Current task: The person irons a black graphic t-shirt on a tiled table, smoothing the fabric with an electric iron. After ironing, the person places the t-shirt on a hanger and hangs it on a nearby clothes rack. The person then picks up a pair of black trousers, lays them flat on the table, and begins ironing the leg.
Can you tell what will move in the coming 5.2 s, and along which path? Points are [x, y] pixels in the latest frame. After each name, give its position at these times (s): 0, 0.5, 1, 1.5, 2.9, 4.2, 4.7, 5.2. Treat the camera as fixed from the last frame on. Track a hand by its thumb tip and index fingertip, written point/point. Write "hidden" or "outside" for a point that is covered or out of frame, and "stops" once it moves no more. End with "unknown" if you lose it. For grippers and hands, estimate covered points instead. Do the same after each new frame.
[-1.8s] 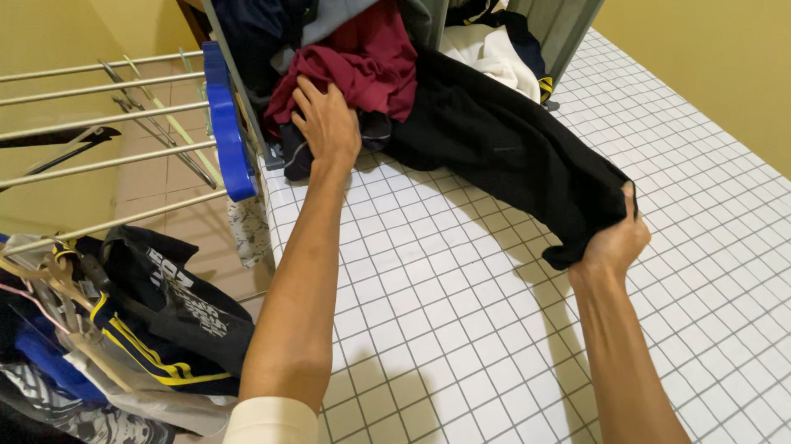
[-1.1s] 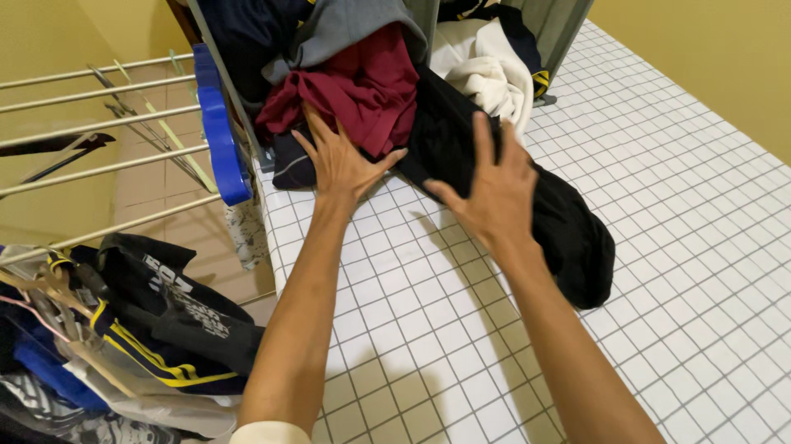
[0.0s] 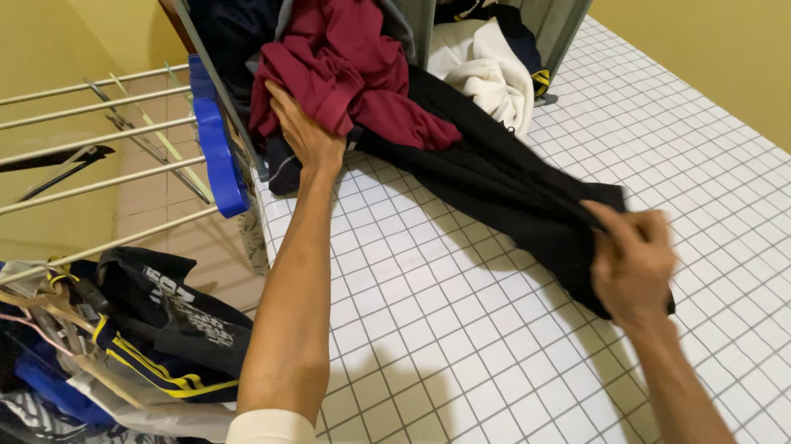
black long-sleeved garment: [519, 191] [580, 221] [574, 218] [620, 279] outside outside outside [593, 391]
maroon garment: [344, 72] [352, 107] [365, 116] stops
left hand: [340, 106]/[264, 82] [360, 132]/[316, 103] [438, 196]/[388, 154] [600, 343]/[605, 295] [649, 394]/[653, 345] outside/[756, 437] [657, 353]/[654, 344] [574, 285]/[567, 303]
right hand: [605, 230]/[596, 205] [708, 251]/[722, 229] [636, 281]/[719, 242] [730, 381]/outside [790, 438]/outside outside outside [769, 425]/outside

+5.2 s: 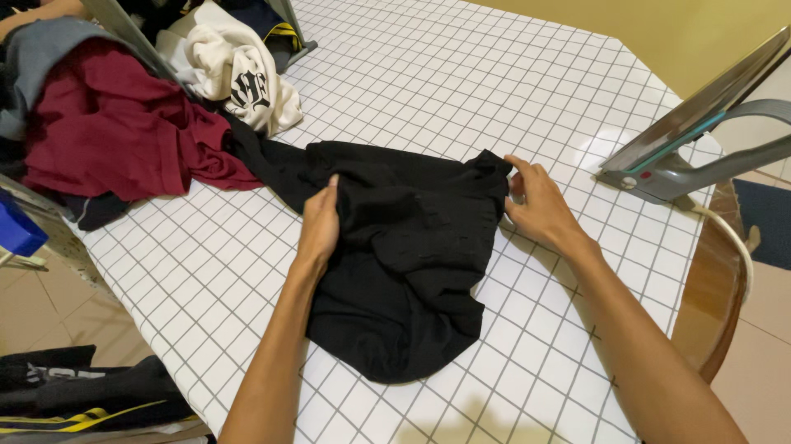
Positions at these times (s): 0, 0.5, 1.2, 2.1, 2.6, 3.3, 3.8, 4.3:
black long-sleeved garment: [402, 247] [430, 241] [337, 227] [334, 233] [326, 227] [329, 232] [306, 226] [347, 220]
left hand: [335, 178]/[352, 196] [456, 268]/[413, 219] [294, 217]/[306, 210] [235, 220]/[242, 213] [210, 222]/[215, 218] [249, 231]/[214, 200] [402, 184]/[392, 172] [340, 149]/[343, 159]
right hand: [507, 202]/[508, 163] [552, 145]/[563, 144] [472, 210]/[471, 182] [493, 180]/[526, 142] [502, 207]/[510, 195] [543, 217]/[553, 200] [559, 188]/[562, 165] [542, 206]/[566, 201]

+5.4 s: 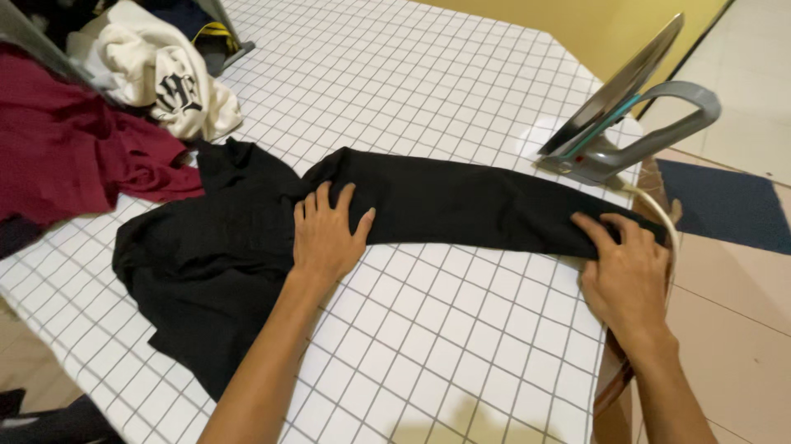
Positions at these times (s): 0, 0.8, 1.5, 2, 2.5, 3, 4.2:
black long-sleeved garment: [290, 234] [306, 231] [293, 227] [290, 219] [271, 232] [259, 239] [277, 222]
left hand: [371, 211]/[347, 179] [362, 222]/[342, 194] [287, 161]/[273, 163] [282, 162]/[270, 149] [332, 195]/[323, 175] [338, 270]/[307, 193] [436, 224]/[420, 179]
right hand: [595, 263]/[578, 218] [625, 234]/[652, 208] [599, 236]/[613, 221] [577, 242]/[617, 222] [569, 243]/[606, 216] [553, 276]/[593, 209] [568, 226]/[589, 198]

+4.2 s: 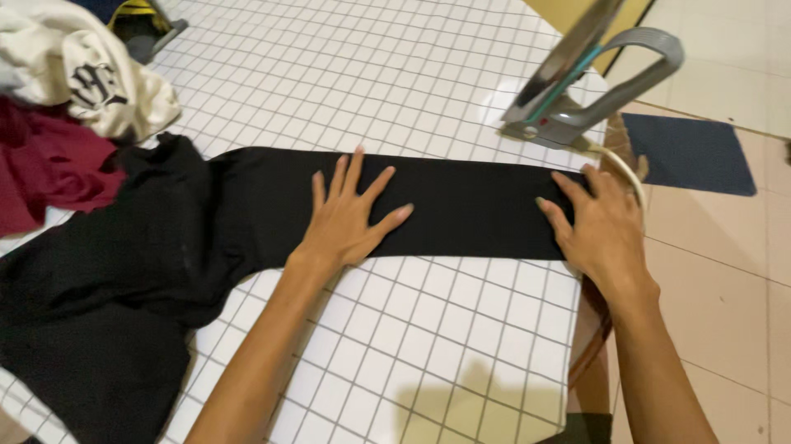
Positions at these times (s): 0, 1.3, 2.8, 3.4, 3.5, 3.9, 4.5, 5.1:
gray electric iron: [578, 86] [578, 86] [505, 204] [501, 202] [503, 205] [504, 214] [503, 218] [504, 224]
left hand: [406, 213]/[386, 166] [354, 202]/[333, 166] [440, 242]/[388, 176] [439, 242]/[387, 176] [440, 242]/[387, 176] [417, 215]/[389, 176] [409, 214]/[391, 177] [347, 184]/[339, 164]
right hand: [541, 205]/[561, 173] [585, 121]/[646, 95] [457, 179]/[474, 158] [453, 180]/[484, 162] [454, 194]/[482, 169] [454, 202]/[483, 176] [454, 206]/[488, 179] [454, 220]/[487, 190]

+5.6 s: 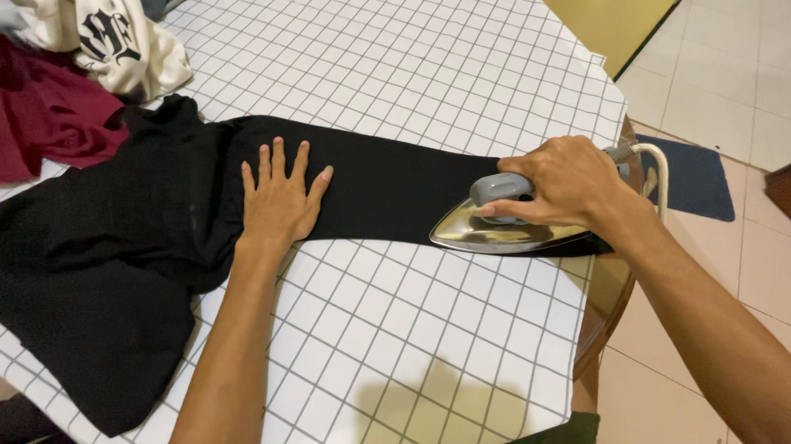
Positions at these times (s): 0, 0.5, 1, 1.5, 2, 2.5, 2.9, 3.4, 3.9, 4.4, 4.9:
gray electric iron: [517, 222] [509, 224] [483, 222] [447, 228] [400, 222] [363, 230] [339, 226] [337, 227] [337, 216] [335, 201] [331, 190]
left hand: [326, 173]/[301, 144] [319, 168]/[299, 147] [280, 173]/[269, 152] [258, 172]/[259, 156] [259, 181]/[254, 159] [257, 181]/[251, 160] [249, 182]/[242, 155] [226, 186]/[227, 152] [219, 191]/[226, 155] [228, 193]/[232, 157] [227, 196]/[210, 139]
right hand: [485, 218]/[518, 194] [474, 226]/[503, 188] [444, 214]/[479, 189] [406, 226]/[439, 194] [350, 221]/[394, 194] [308, 233]/[353, 201] [278, 228]/[328, 191] [274, 235]/[328, 203] [277, 218]/[323, 183] [272, 199]/[325, 166] [262, 181]/[322, 157]

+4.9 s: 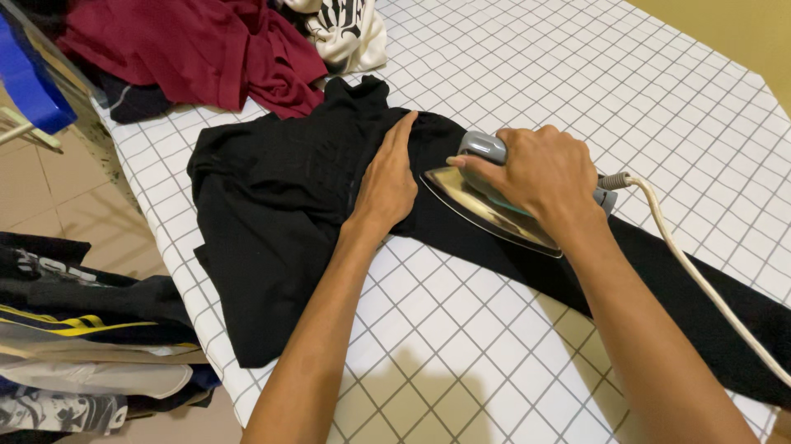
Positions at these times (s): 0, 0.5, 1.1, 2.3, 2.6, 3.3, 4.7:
gray electric iron: [504, 197] [499, 188] [506, 166] [507, 161] [512, 158] [517, 171] [553, 182]
left hand: [399, 168]/[410, 114] [401, 173]/[415, 123] [427, 173]/[422, 142] [418, 114]/[422, 98] [434, 168]/[440, 125] [435, 177]/[434, 145] [488, 200]/[467, 158]
right hand: [450, 168]/[502, 164] [448, 163]/[496, 153] [455, 128]/[511, 130] [461, 116]/[517, 125] [464, 116]/[520, 127] [466, 129]/[522, 127] [505, 140]/[560, 149]

